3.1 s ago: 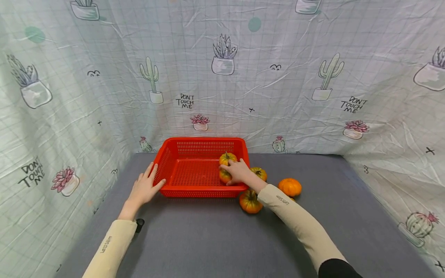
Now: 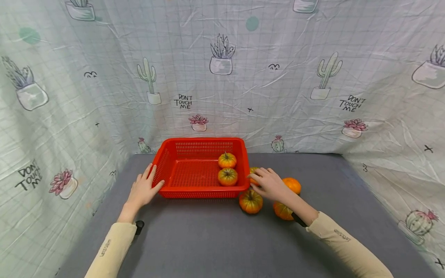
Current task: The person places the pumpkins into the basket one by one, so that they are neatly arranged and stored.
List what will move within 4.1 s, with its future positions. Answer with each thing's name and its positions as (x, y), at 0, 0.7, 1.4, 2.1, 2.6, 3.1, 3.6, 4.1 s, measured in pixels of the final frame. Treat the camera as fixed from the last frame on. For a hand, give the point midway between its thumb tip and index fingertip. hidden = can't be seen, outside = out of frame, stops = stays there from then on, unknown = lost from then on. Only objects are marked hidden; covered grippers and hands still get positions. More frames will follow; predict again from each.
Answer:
right hand: (248, 183) (269, 187) (282, 186) (278, 193) (278, 205) (280, 210) (280, 209) (279, 207)

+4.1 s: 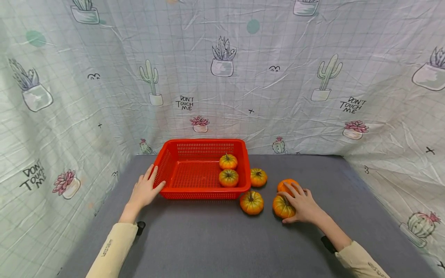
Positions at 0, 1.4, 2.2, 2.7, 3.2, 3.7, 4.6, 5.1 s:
small orange-green pumpkin: (284, 206) (267, 179) (243, 161) (221, 144) (211, 136) (208, 151) (208, 160) (208, 163)
right hand: (279, 208) (259, 182) (235, 161) (213, 144) (206, 136) (202, 151) (201, 161) (202, 166)

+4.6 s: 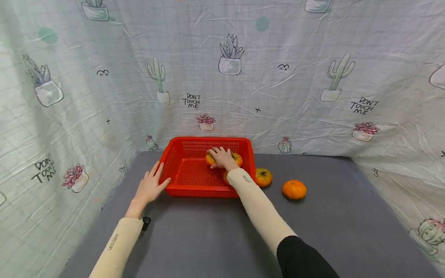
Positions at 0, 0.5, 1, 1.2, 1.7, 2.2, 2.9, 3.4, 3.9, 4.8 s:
right hand: (207, 159) (208, 165) (210, 162) (209, 159) (209, 160) (209, 153) (213, 149) (230, 157) (252, 168) (285, 178)

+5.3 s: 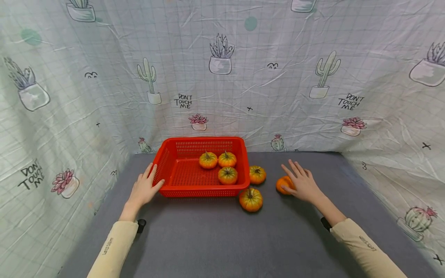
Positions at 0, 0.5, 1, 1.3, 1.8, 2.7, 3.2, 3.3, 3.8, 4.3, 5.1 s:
small bright orange pumpkin: (286, 185) (286, 185) (287, 186) (287, 186) (287, 185) (282, 184) (277, 181) (274, 180) (261, 174) (256, 166) (237, 167)
right hand: (281, 177) (280, 182) (280, 186) (280, 187) (279, 188) (271, 188) (267, 186) (265, 185) (259, 179) (250, 165) (227, 168)

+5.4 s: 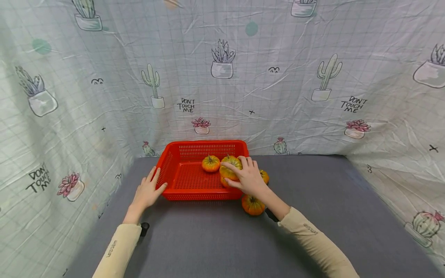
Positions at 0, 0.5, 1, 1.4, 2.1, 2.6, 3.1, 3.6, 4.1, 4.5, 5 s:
small bright orange pumpkin: (231, 171) (222, 174) (216, 174) (213, 175) (209, 177) stops
right hand: (222, 172) (213, 173) (207, 175) (206, 176) (202, 179) (201, 175) (203, 177) (204, 177) (207, 175) (206, 174) (210, 176)

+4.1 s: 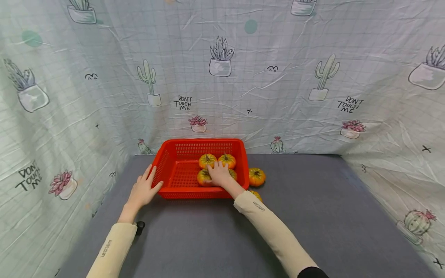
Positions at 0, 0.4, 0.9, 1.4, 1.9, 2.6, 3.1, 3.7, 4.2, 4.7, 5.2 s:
right hand: (203, 174) (203, 173) (207, 175) (223, 181) (246, 180) (260, 177) (256, 176) stops

